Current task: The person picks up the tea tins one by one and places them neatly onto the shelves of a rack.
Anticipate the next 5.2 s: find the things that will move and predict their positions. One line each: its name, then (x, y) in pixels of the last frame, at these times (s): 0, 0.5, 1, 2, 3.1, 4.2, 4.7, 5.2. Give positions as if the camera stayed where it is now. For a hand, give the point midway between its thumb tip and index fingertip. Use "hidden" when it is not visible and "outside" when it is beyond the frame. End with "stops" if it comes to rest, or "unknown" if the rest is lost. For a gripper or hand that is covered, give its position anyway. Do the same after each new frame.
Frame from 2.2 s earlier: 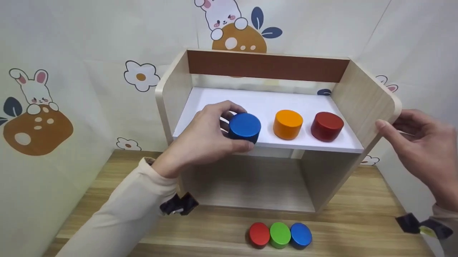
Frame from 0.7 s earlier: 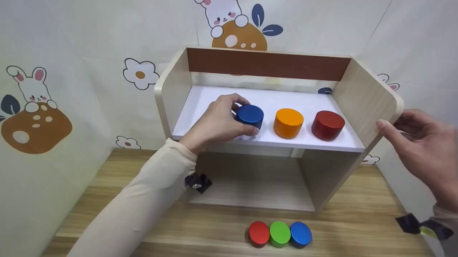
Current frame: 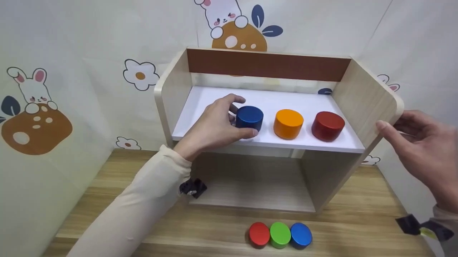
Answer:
red round tea tin: (258, 235) (258, 235) (258, 235) (259, 235) (268, 193) (298, 195) stops
left hand: (248, 119) (233, 127) (242, 176) (258, 241) (267, 198) (295, 200) stops

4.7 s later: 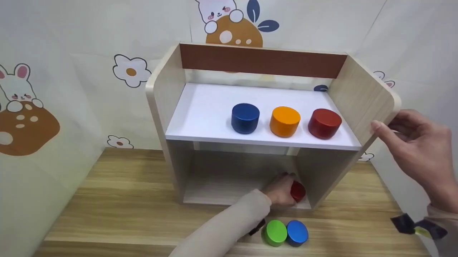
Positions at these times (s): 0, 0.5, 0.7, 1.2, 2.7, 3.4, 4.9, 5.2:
green round tea tin: (276, 233) (276, 233) (276, 233) (276, 233) (275, 233) (274, 224) (267, 191) (267, 191)
left hand: (293, 195) (292, 197) (292, 197) (286, 192) (277, 239) (273, 229) (264, 195) (265, 194)

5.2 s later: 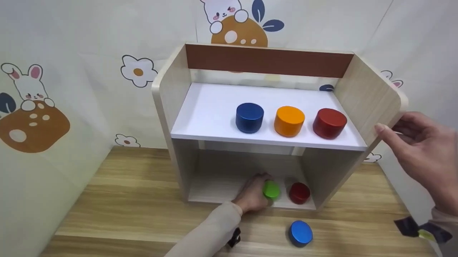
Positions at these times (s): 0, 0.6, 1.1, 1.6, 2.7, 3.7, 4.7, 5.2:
blue round tea tin: (300, 233) (300, 233) (300, 233) (300, 233) (300, 238) (249, 197) (236, 187) (236, 187)
left hand: (269, 194) (263, 194) (261, 212) (283, 231) (300, 240) (249, 201) (234, 188) (234, 190)

